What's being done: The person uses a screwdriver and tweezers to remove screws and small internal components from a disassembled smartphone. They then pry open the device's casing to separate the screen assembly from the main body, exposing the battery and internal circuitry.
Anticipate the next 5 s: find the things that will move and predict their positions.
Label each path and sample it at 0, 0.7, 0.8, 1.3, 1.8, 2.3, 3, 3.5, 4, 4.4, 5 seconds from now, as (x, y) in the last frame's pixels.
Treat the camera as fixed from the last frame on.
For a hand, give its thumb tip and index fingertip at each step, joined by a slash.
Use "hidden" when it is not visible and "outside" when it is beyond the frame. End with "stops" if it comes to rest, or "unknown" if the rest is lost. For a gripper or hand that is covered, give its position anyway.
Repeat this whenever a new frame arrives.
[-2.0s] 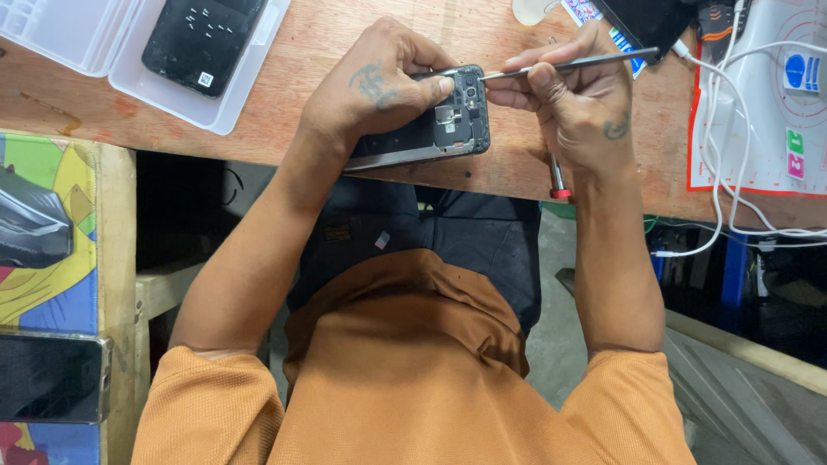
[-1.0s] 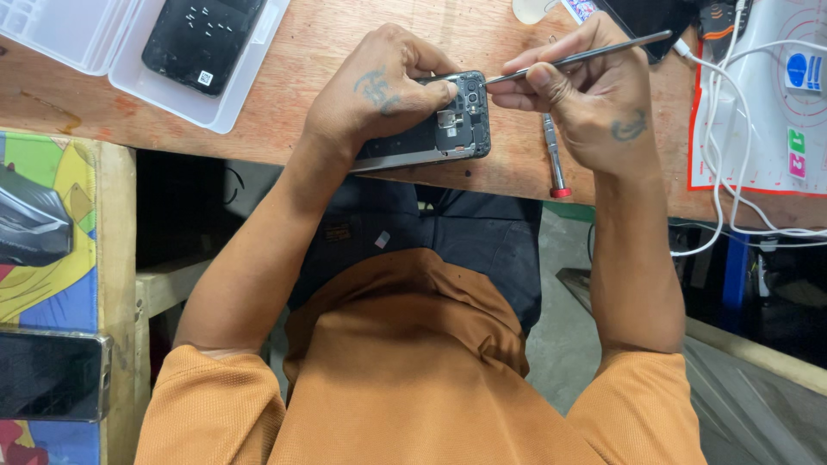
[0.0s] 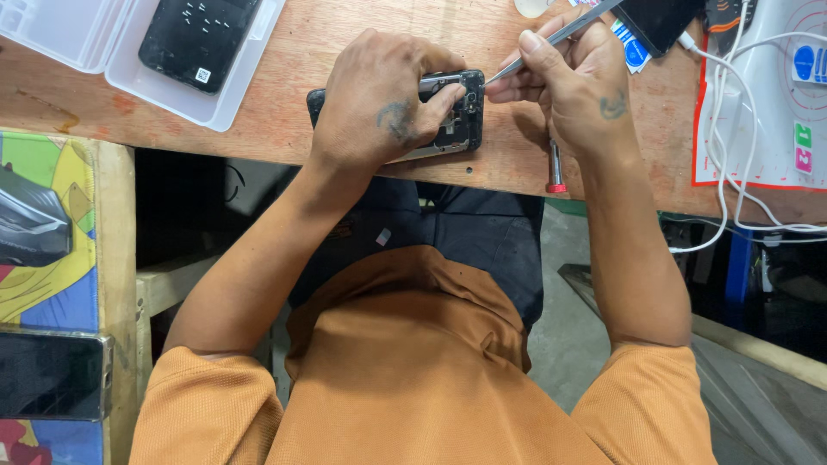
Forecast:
metal tweezers: (556, 39) (557, 44) (554, 45) (553, 44) (564, 33) (559, 38) (594, 19) (520, 62) (495, 39) (498, 46) (498, 46)
left hand: (461, 89)/(456, 68) (460, 94)/(461, 75) (460, 96)/(462, 76) (459, 101)/(462, 79) (454, 87)/(452, 65) (484, 86)/(468, 76) (188, 6)/(175, 13) (445, 152)/(412, 59) (448, 162)/(427, 69) (454, 164)/(441, 75) (451, 164)/(443, 71)
right hand: (531, 39)/(534, 41) (529, 51)/(537, 53) (528, 55)/(534, 53) (528, 59)/(529, 57) (537, 36)/(542, 38) (521, 52)/(533, 43) (548, 41)/(551, 39) (511, 88)/(527, 68) (495, 65)/(498, 55) (478, 75)/(478, 68) (485, 77)/(481, 69)

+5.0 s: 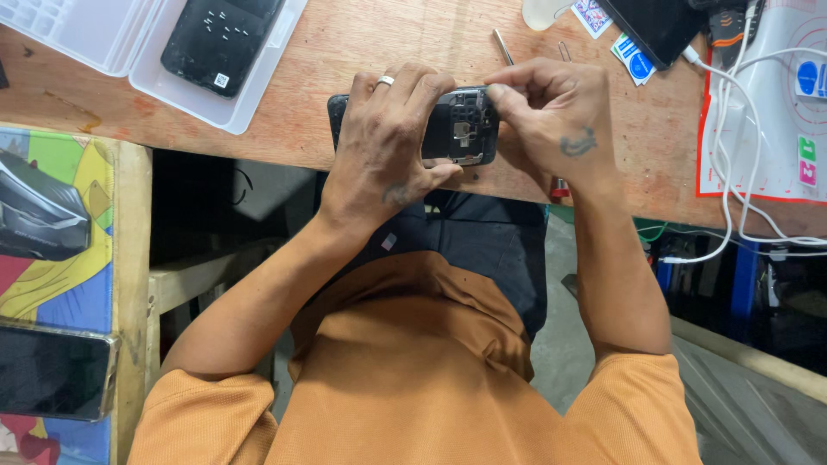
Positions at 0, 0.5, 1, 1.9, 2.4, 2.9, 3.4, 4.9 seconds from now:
black smartphone with back removed: (417, 129) (417, 130) (415, 130) (408, 70) (407, 81) (464, 78) (464, 85) (463, 88)
metal tweezers: (509, 58) (509, 58) (509, 58) (517, 92) (571, 108) stops
left hand: (459, 173)/(454, 83) (457, 174)/(451, 86) (460, 176)/(450, 88) (380, 20)/(430, 30) (353, 39)/(435, 51) (402, 37)/(446, 25) (436, 40)/(436, 11) (401, 36)/(413, 23)
right hand: (495, 88)/(492, 80) (497, 85)/(495, 79) (499, 77)/(497, 82) (521, 90)/(531, 83) (490, 91)/(499, 67) (452, 149)/(479, 33) (473, 142)/(476, 53) (448, 167)/(497, 37)

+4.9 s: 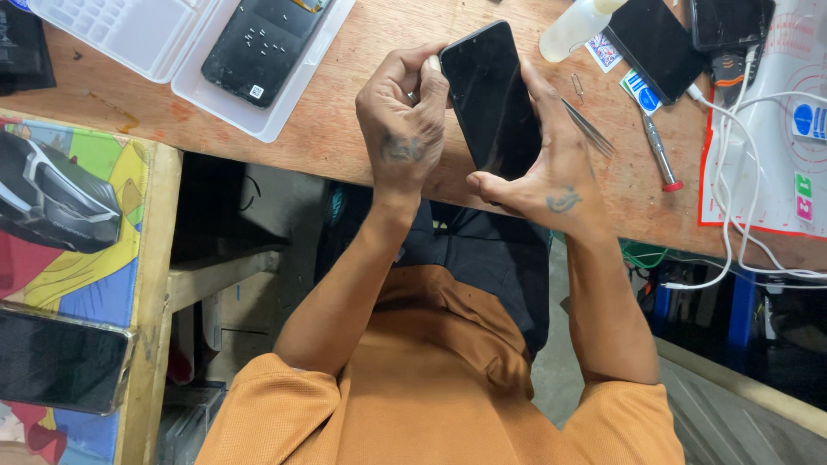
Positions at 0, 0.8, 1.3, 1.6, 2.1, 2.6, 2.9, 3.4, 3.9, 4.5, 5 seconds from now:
black smartphone with back removed: (492, 106) (511, 116) (513, 117) (513, 119) (508, 130) (508, 133) (508, 129) (505, 138) (509, 136) stops
left hand: (438, 57)/(449, 45) (442, 88)/(452, 88) (444, 92)/(451, 94) (448, 97)/(452, 90) (452, 102)/(461, 94) (452, 95)/(452, 107) (451, 91)/(452, 108) (440, 98)/(457, 89) (441, 113)/(453, 108) (448, 124)/(455, 124) (449, 126)/(456, 127)
right hand: (472, 179)/(525, 62) (500, 188)/(524, 66) (506, 191)/(527, 67) (510, 191)/(524, 69) (528, 190)/(503, 83) (527, 188)/(500, 85) (526, 184)/(501, 81) (521, 191)/(485, 92) (542, 179)/(483, 97) (548, 153)/(479, 106) (539, 144)/(476, 106)

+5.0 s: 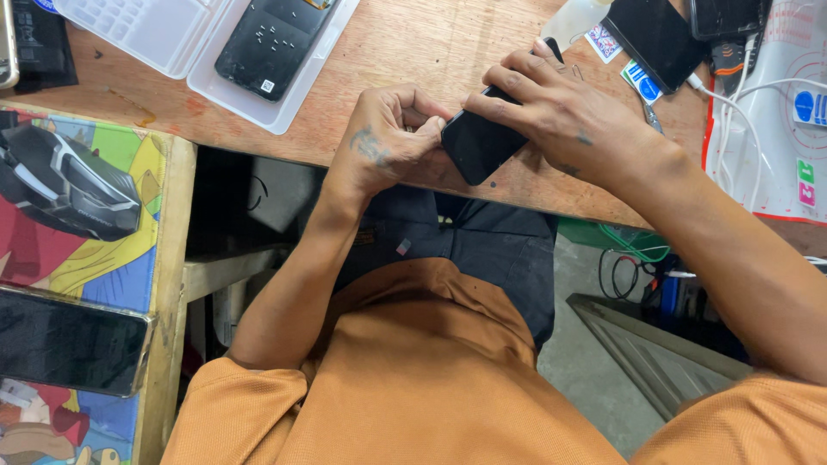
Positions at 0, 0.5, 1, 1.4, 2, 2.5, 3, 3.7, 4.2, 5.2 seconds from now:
black smartphone with back removed: (499, 123) (496, 124) (489, 68) (512, 55) (498, 61) (486, 74) (480, 89) (473, 90) (478, 93) (482, 101)
left hand: (442, 119)/(449, 120) (450, 132)/(456, 108) (441, 120)/(453, 75) (472, 123)/(470, 73) (464, 100)/(467, 88) (453, 80)/(459, 61) (454, 65)/(462, 77) (457, 64)/(453, 58) (437, 61)/(450, 60) (412, 65)/(424, 45)
right hand: (532, 135)/(467, 98) (532, 143)/(469, 95) (515, 131)/(554, 32) (484, 146)/(516, 37) (474, 157)/(520, 31) (468, 171)/(506, 33) (502, 174)/(474, 70) (513, 162)/(466, 86) (487, 187)/(477, 56) (502, 191)/(506, 55)

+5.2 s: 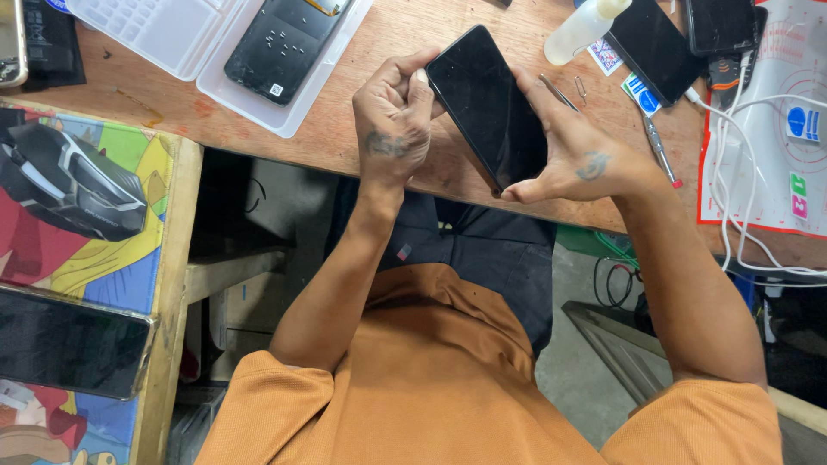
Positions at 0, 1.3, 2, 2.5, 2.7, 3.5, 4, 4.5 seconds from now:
black smartphone with back removed: (492, 110) (508, 100) (512, 117) (508, 126) (507, 128) (512, 118) stops
left hand: (425, 72)/(438, 53) (437, 90)/(447, 73) (450, 112)/(456, 65) (448, 97)/(458, 72) (448, 94)/(456, 80) (451, 96)/(456, 96) (456, 104)/(463, 101) (461, 113)/(470, 112)
right hand: (509, 199)/(517, 66) (511, 162)/(516, 51) (520, 172)/(506, 69) (519, 183)/(496, 80) (519, 183)/(489, 78) (530, 158)/(491, 72) (540, 149)/(493, 75) (542, 152)/(491, 85)

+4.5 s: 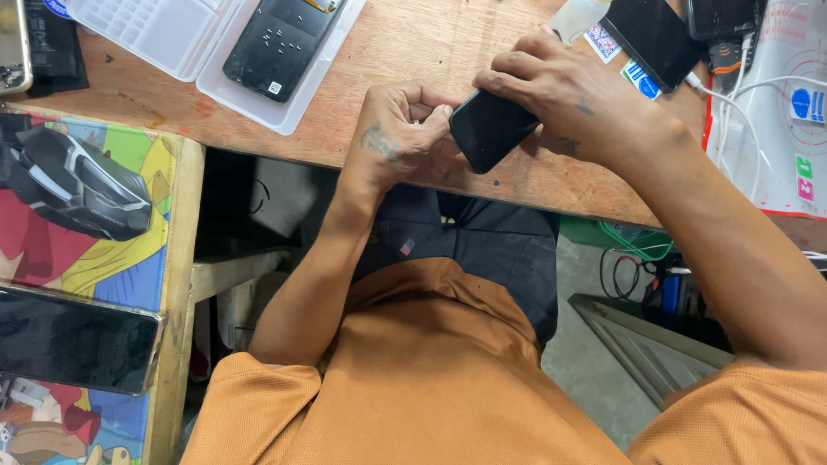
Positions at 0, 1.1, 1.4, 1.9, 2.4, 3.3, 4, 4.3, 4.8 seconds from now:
black smartphone with back removed: (504, 111) (484, 69) (498, 63) (495, 59) (496, 61) (497, 66) (497, 70) (496, 72) (482, 84)
left hand: (450, 107)/(460, 106) (433, 114)/(439, 74) (458, 125)/(458, 83) (463, 125)/(459, 84) (465, 126)/(460, 87) (466, 118)/(472, 79) (468, 100)/(472, 61) (469, 101)/(473, 66) (419, 23)/(459, 31)
right hand: (534, 144)/(479, 78) (508, 121)/(539, 41) (483, 129)/(503, 39) (470, 137)/(504, 28) (472, 137)/(514, 22) (477, 143)/(524, 22) (469, 143)/(511, 28) (473, 139)/(505, 31) (473, 164)/(505, 41)

